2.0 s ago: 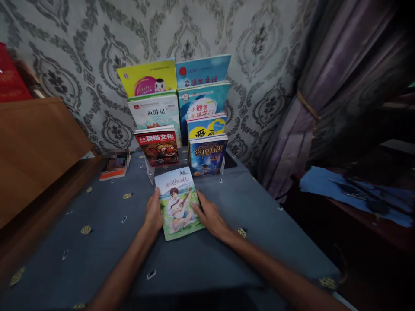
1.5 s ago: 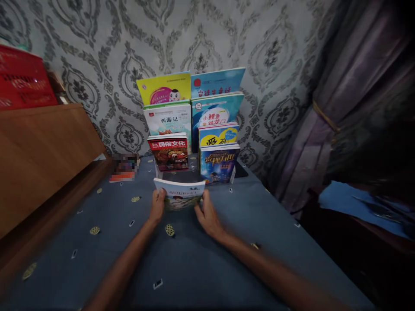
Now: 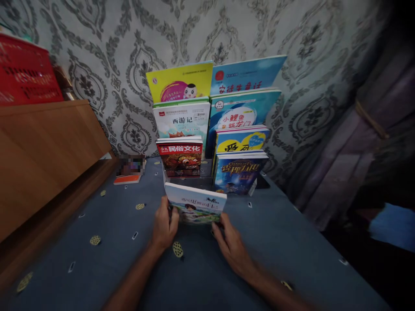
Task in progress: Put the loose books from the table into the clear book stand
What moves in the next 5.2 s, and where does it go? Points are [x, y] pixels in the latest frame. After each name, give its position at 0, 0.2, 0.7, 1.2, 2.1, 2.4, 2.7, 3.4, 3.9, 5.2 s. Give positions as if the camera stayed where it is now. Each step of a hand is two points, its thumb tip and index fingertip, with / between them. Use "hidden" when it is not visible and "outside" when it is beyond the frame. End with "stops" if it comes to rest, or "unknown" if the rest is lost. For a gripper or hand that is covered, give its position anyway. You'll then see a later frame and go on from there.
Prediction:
book with boy playing guitar on cover: [195, 205] [196, 208] [192, 207] [188, 211] [177, 164] [178, 152] [178, 152] [183, 153] [179, 151] [181, 158]
left hand: [176, 208]/[175, 205] [175, 209]/[173, 210] [176, 209]/[173, 208] [174, 208]/[173, 200] [163, 166]/[162, 158] [162, 158]/[161, 156] [163, 159]/[162, 157] [166, 158]/[165, 158] [165, 156]/[163, 156] [167, 160]/[163, 140]
right hand: [213, 224]/[209, 217] [214, 225]/[209, 216] [213, 226]/[207, 217] [214, 222]/[206, 208] [200, 166]/[195, 155] [199, 159]/[195, 150] [198, 160]/[194, 154] [199, 160]/[196, 157] [197, 161]/[194, 153] [195, 163]/[197, 145]

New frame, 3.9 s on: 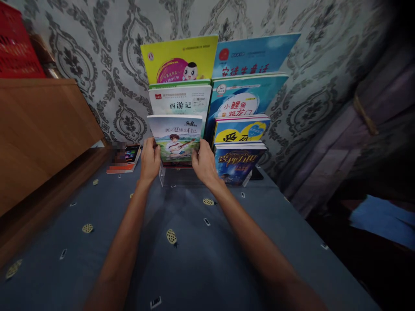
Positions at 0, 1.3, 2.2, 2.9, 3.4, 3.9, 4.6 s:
left hand: [162, 144]/[159, 145] [163, 148]/[159, 127] [161, 149]/[159, 133] [162, 149]/[160, 134] [160, 149]/[157, 134] [135, 147]/[134, 140] [135, 168]/[131, 162]
right hand: [195, 150]/[192, 142] [192, 152]/[195, 134] [186, 156]/[195, 137] [188, 156]/[197, 135] [189, 154]/[197, 134] [179, 161]/[189, 137] [146, 228]/[143, 218]

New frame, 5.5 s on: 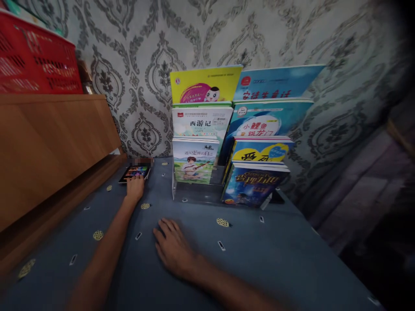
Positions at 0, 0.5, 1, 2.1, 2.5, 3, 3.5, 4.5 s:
orange and black animal kingdom book: [136, 174] [139, 192] [141, 191] [170, 245] [197, 275] [213, 268] [214, 267] [209, 253]
left hand: [143, 179]/[142, 179] [157, 197]/[150, 199] [142, 187]/[138, 179] [153, 214]/[153, 210] [187, 227]/[192, 223] [195, 225]/[201, 221] [194, 227]/[199, 222] [193, 219]/[197, 214]
right hand: [155, 244]/[153, 231] [155, 244]/[153, 233] [156, 244]/[153, 233] [202, 244]/[191, 239] [205, 240]/[193, 237] [206, 235]/[199, 222] [205, 235]/[206, 218] [220, 216]/[211, 208]

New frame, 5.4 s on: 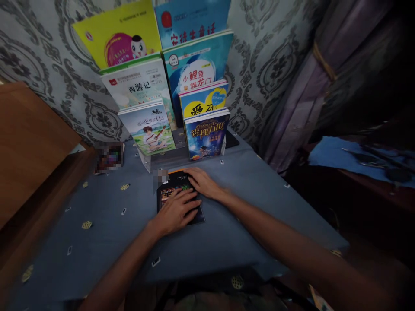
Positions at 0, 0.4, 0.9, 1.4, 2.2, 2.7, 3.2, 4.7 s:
orange and black animal kingdom book: [180, 199] [178, 199] [176, 199] [176, 199] [175, 197] [166, 180] [181, 195] [187, 199]
left hand: [196, 212]/[202, 205] [191, 215]/[200, 212] [159, 191]/[165, 183] [159, 192]/[165, 184] [163, 189]/[161, 180] [151, 186]/[148, 173] [163, 201]/[173, 197] [171, 189]/[173, 180]
right hand: [189, 178]/[181, 172] [189, 179]/[180, 174] [164, 217]/[158, 207] [178, 209]/[171, 200] [183, 199]/[179, 187] [185, 187]/[184, 189] [197, 182]/[185, 181] [194, 181]/[188, 175]

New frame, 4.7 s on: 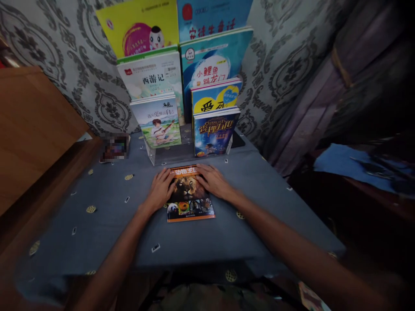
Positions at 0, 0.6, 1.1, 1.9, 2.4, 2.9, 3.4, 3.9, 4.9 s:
orange and black animal kingdom book: [189, 193] [190, 192] [189, 193] [182, 184] [149, 163] [129, 150] [141, 120] [150, 130] [160, 137]
left hand: [175, 182]/[177, 174] [203, 218]/[211, 207] [175, 183]/[171, 173] [161, 157]/[172, 160] [134, 149]/[146, 147] unknown
right hand: [198, 177]/[193, 170] [198, 177]/[193, 170] [190, 187]/[186, 176] [197, 164]/[192, 164] [170, 165]/[165, 164] [151, 159]/[146, 159] [172, 124]/[166, 121] [174, 131]/[170, 131] [182, 140]/[183, 137]

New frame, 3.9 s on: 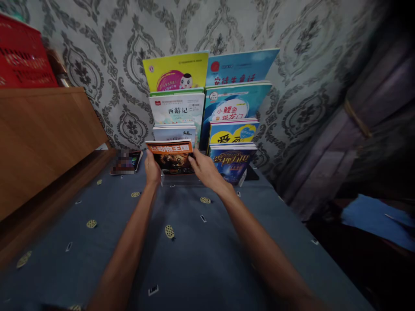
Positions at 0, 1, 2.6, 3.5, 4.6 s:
orange and black animal kingdom book: [171, 157] [177, 163] [177, 169] stops
black book with barcode: [126, 162] [126, 162] [126, 162] [127, 163] [134, 194]
right hand: [190, 157]/[185, 156] [195, 165]/[195, 163] [192, 167]/[191, 166] [196, 160]/[188, 149] [193, 174]/[183, 164]

